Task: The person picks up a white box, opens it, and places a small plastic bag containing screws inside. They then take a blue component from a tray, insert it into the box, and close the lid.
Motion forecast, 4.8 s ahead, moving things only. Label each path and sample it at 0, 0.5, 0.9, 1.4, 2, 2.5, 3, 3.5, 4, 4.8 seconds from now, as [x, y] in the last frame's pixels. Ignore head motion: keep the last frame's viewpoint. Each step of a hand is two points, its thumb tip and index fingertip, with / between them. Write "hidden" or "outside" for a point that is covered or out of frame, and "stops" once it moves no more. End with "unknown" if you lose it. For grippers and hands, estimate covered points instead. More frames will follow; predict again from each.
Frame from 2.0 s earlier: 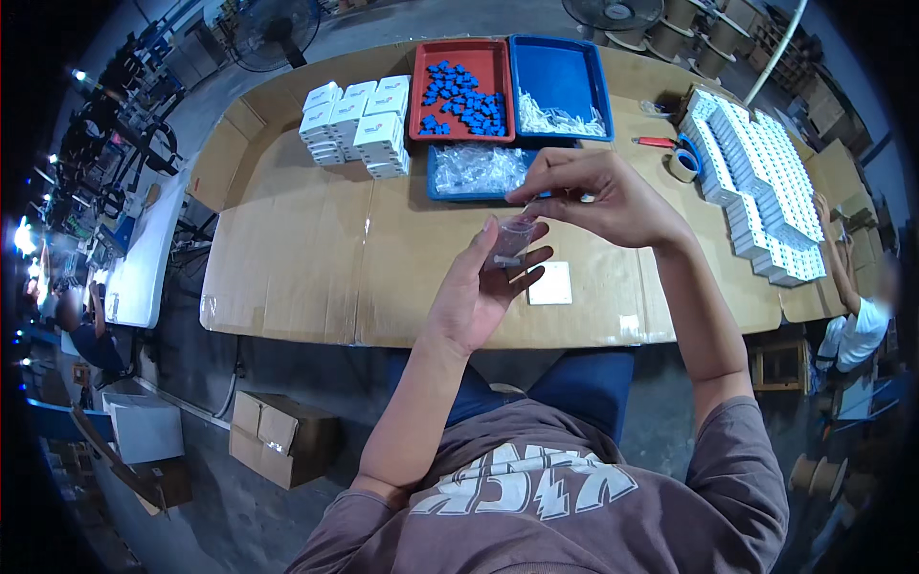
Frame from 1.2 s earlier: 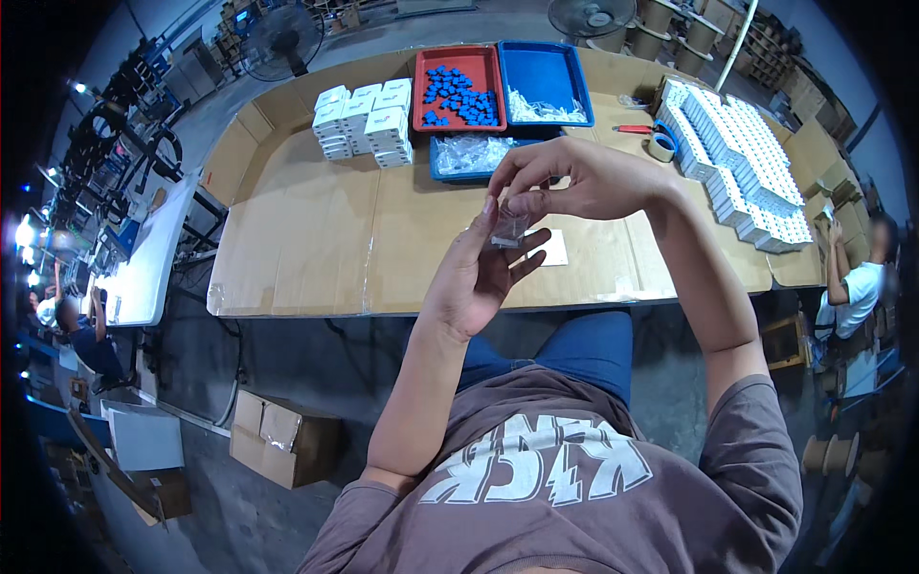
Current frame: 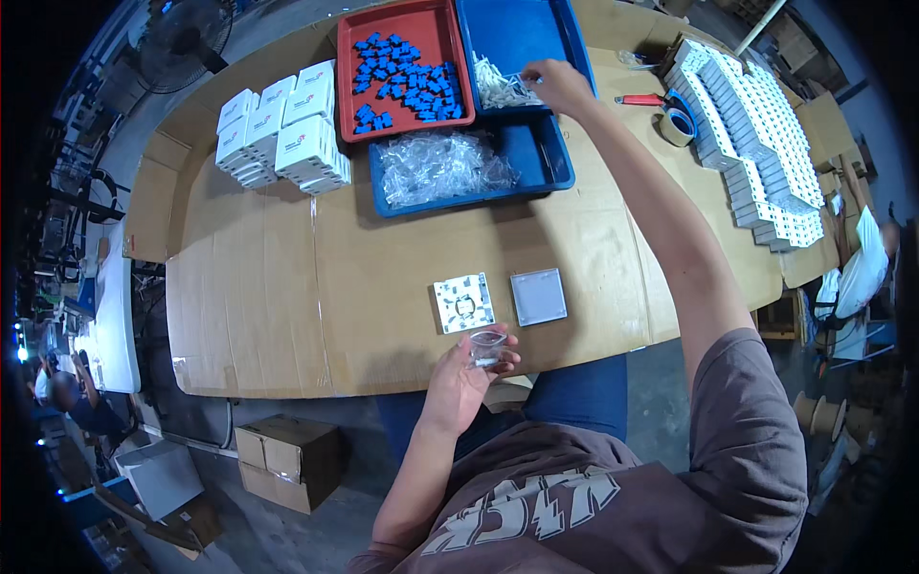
small clear zip bag: [487, 349] [489, 344] [479, 346] [483, 309] [541, 365] [536, 383] [487, 338] [509, 368] [482, 350] [499, 409]
small whitish fastener: hidden hidden [506, 76] [529, 220] [554, 369] hidden hidden hidden hidden hidden
small whitish fastener: hidden hidden hidden hidden hidden hidden hidden [511, 76] [575, 61] [495, 405]
left hand: [461, 338]/[501, 328] [465, 332]/[504, 325] [449, 334]/[495, 324] [434, 293]/[502, 269] [504, 346]/[554, 319] [511, 341]/[547, 310] [455, 326]/[494, 310] [485, 354]/[518, 350] [449, 336]/[489, 324] [471, 393]/[508, 361]
right hand: [532, 81]/[528, 77] [506, 88]/[503, 86] [506, 76]/[505, 72] [547, 223]/[527, 205] [561, 370]/[561, 344] [556, 410]/[532, 373] [557, 214]/[550, 220] [509, 80]/[513, 74] [580, 64]/[567, 63] [512, 402]/[512, 390]

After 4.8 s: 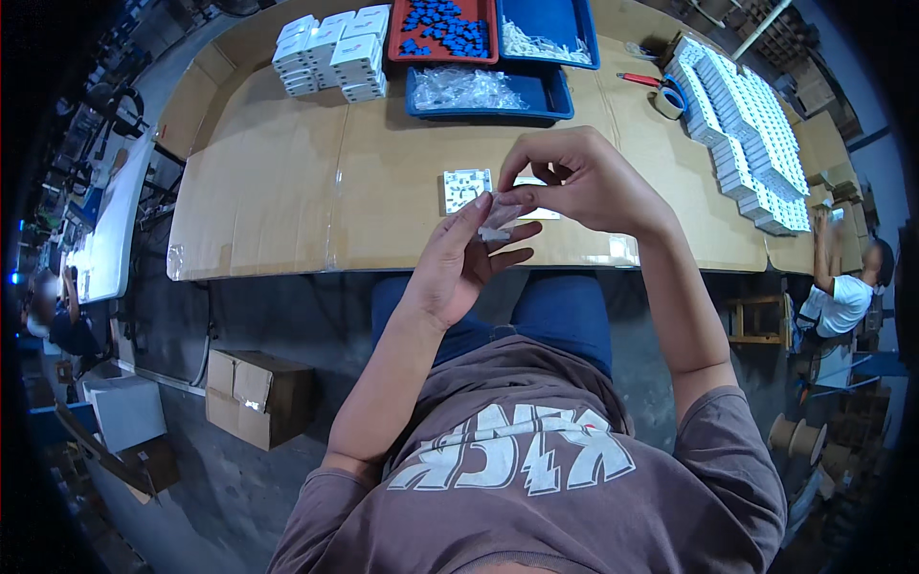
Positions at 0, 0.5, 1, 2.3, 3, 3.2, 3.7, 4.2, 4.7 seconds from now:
small clear zip bag: [498, 220] [478, 209] [493, 188] [514, 194] [502, 185] [500, 188] [498, 195] [509, 190] [498, 171]
left hand: [475, 194]/[508, 192] [451, 182]/[489, 184] [474, 175]/[496, 181] [490, 181]/[490, 175] [497, 178]/[489, 170] [493, 183]/[492, 178] [450, 177]/[490, 187] [490, 197]/[491, 181] [489, 180]/[492, 157]
right hand: [513, 198]/[513, 186] [499, 213]/[485, 202] [517, 197]/[511, 170] [533, 190]/[528, 174] [517, 178]/[515, 166] [514, 182]/[514, 176] [519, 212]/[523, 200] [521, 205]/[528, 188] [516, 181]/[519, 156]

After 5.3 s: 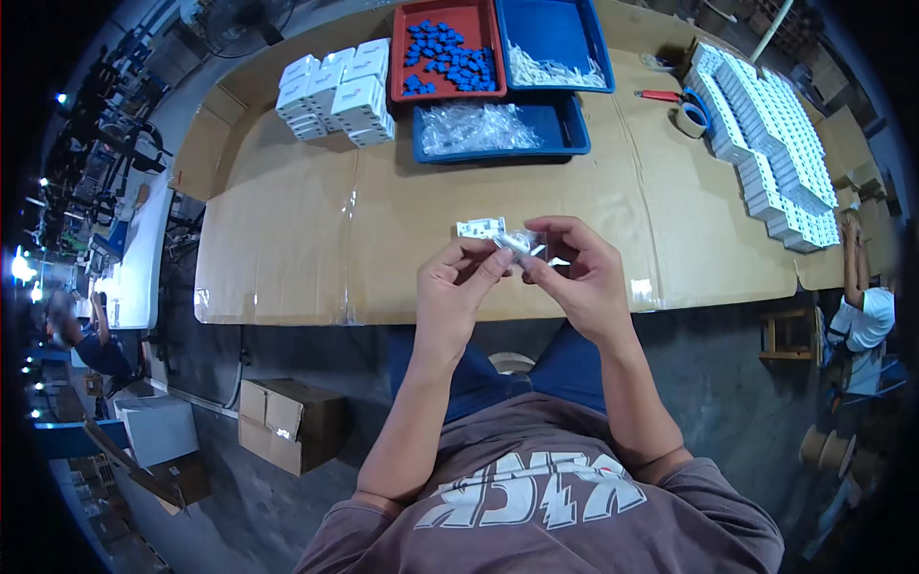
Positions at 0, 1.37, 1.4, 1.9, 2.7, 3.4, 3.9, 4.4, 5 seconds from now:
small clear zip bag: [520, 248] [494, 242] [494, 242] [489, 227] [487, 247] [484, 252] stops
left hand: [502, 254]/[500, 241] [481, 259]/[477, 237] [481, 257]/[477, 238] [482, 239]/[481, 224] [475, 261]/[475, 251] [482, 274]/[471, 257] [475, 275]/[476, 251] [489, 272]/[466, 231] [491, 278]/[452, 228]
right hand: [522, 259]/[527, 226] [518, 249]/[506, 228] [518, 247]/[506, 227] [506, 230]/[503, 220] [506, 251]/[503, 248] [509, 250]/[505, 250] [507, 247]/[505, 246] [538, 262]/[539, 255] [498, 111]/[498, 104]

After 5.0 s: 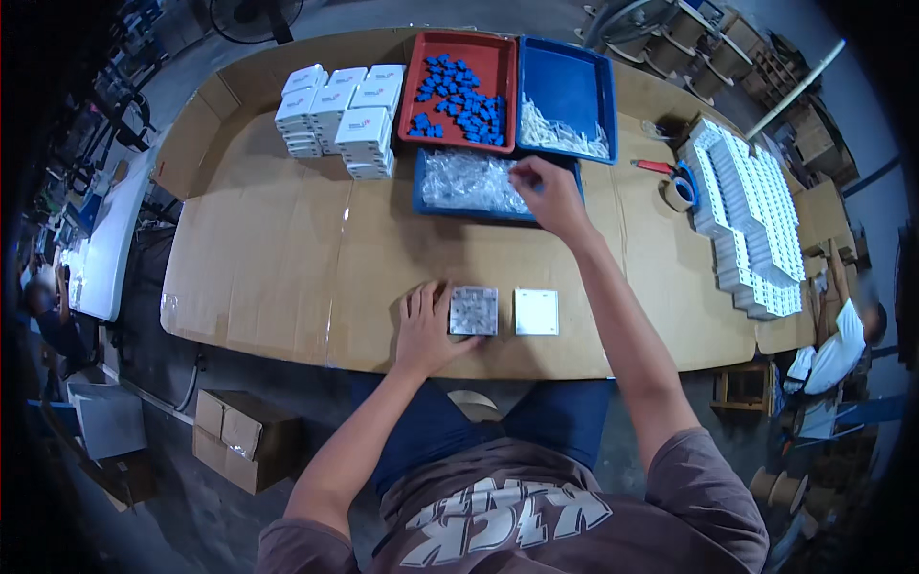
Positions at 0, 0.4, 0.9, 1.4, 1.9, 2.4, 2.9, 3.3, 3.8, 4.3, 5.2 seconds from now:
small clear zip bag: [474, 317] [474, 317] [474, 317] [474, 317] [474, 317] [474, 317] [474, 317] [474, 317] [474, 317] [467, 314] [467, 358]
white plastic box base: [474, 311] [474, 311] [474, 311] [474, 311] [474, 311] [474, 311] [474, 311] [474, 311] [476, 312] [465, 312] [477, 363]
white square box lid: [536, 311] [536, 311] [536, 311] [536, 311] [536, 311] [536, 311] [536, 311] [536, 311] [529, 306] [542, 302] [590, 322]
blue plastic connector: hidden hidden [450, 46] [509, 142] [522, 279] [477, 288] [467, 291] [462, 294] [464, 293] [445, 290] [507, 345]
left hand: [478, 338]/[447, 285] [482, 346]/[456, 293] [484, 344]/[459, 293] [485, 341]/[456, 290] [483, 332]/[455, 282] [482, 338]/[452, 286] [479, 338]/[455, 288] [477, 339]/[454, 288] [483, 336]/[456, 287] [475, 334]/[440, 285] [427, 335]/[487, 330]
right hand: [514, 179]/[514, 171] [465, 68]/[470, 67] [450, 49]/[455, 42] [508, 159]/[518, 156] [536, 286]/[531, 268] [480, 300]/[478, 280] [473, 303]/[471, 288] [472, 307]/[467, 292] [508, 311]/[505, 288] [550, 318]/[562, 310] [594, 326]/[592, 294]

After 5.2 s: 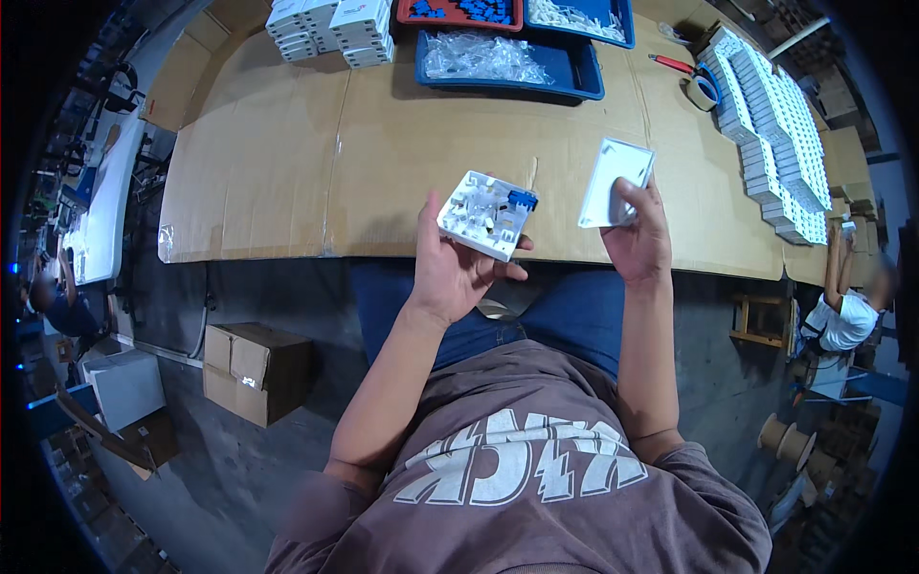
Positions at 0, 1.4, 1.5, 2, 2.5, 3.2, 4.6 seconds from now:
small clear zip bag: [475, 214] [502, 235] [502, 234] [496, 235] [490, 236] [488, 236] hidden
white plastic box base: [487, 214] [505, 239] [504, 239] [496, 238] [494, 241] [493, 241] [479, 253]
white square box lid: [616, 184] [512, 204] [509, 209] [494, 222] [487, 219] [484, 216] [474, 229]
blue plastic connector: [523, 201] [538, 257] [538, 256] [533, 256] [529, 257] [525, 255] hidden
left hand: [428, 193]/[497, 185] [449, 195]/[512, 191] [447, 194]/[508, 191] [442, 196]/[503, 190] [459, 200]/[505, 199] [455, 205]/[501, 199] [423, 179]/[476, 181]
right hand: [622, 181]/[615, 153] [531, 214]/[490, 190] [524, 218]/[487, 193] [505, 235]/[477, 206] [500, 219]/[473, 216] [494, 217]/[468, 215] [496, 237]/[462, 195]

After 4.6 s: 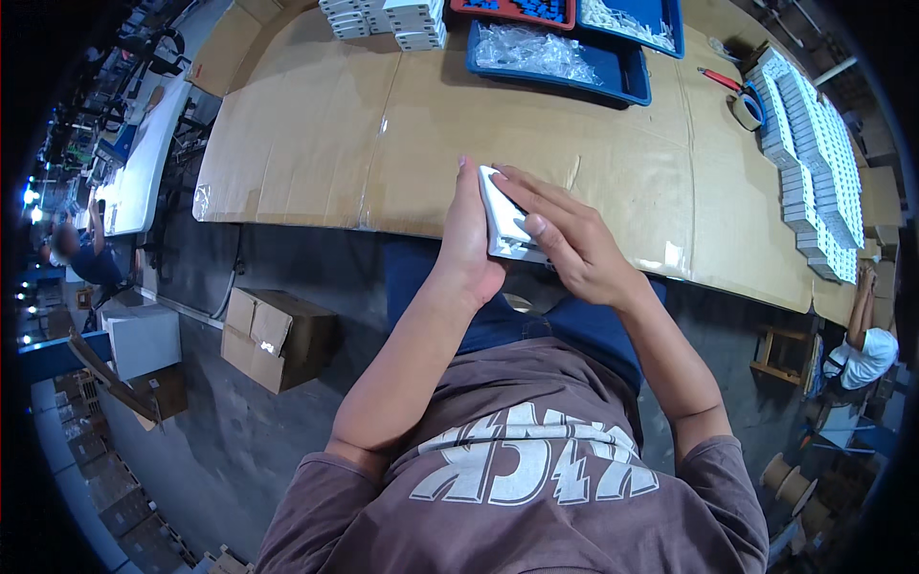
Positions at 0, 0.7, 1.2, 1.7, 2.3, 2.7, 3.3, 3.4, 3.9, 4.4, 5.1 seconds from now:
white plastic box base: [513, 238] [542, 200] [545, 202] [541, 213] [536, 227] [534, 223] [542, 219] [546, 215] [538, 209] [586, 245] [609, 331]
white square box lid: [510, 210] [549, 157] [540, 168] [534, 187] [526, 211] [536, 201] [548, 209] [551, 210] [540, 204] [578, 268] [599, 350]
blue plastic connector: hidden [577, 228] [580, 226] hidden hidden hidden hidden hidden hidden [551, 215] [569, 324]
left hand: [464, 159]/[516, 167] [488, 141]/[546, 146] [487, 148]/[545, 151] [493, 154]/[543, 159] [460, 152]/[545, 173] [466, 151]/[546, 166] [492, 142]/[570, 152] [517, 139]/[578, 150] [515, 185]/[541, 161] [578, 264]/[568, 210] [555, 365]/[595, 278]
right hand: [531, 221]/[501, 177] [582, 169]/[541, 144] [571, 181]/[536, 158] [554, 204]/[526, 168] [534, 227]/[515, 181] [549, 225]/[526, 173] [557, 260]/[532, 177] [555, 269]/[537, 173] [559, 223]/[546, 219] [584, 266]/[583, 231] [609, 340]/[619, 296]

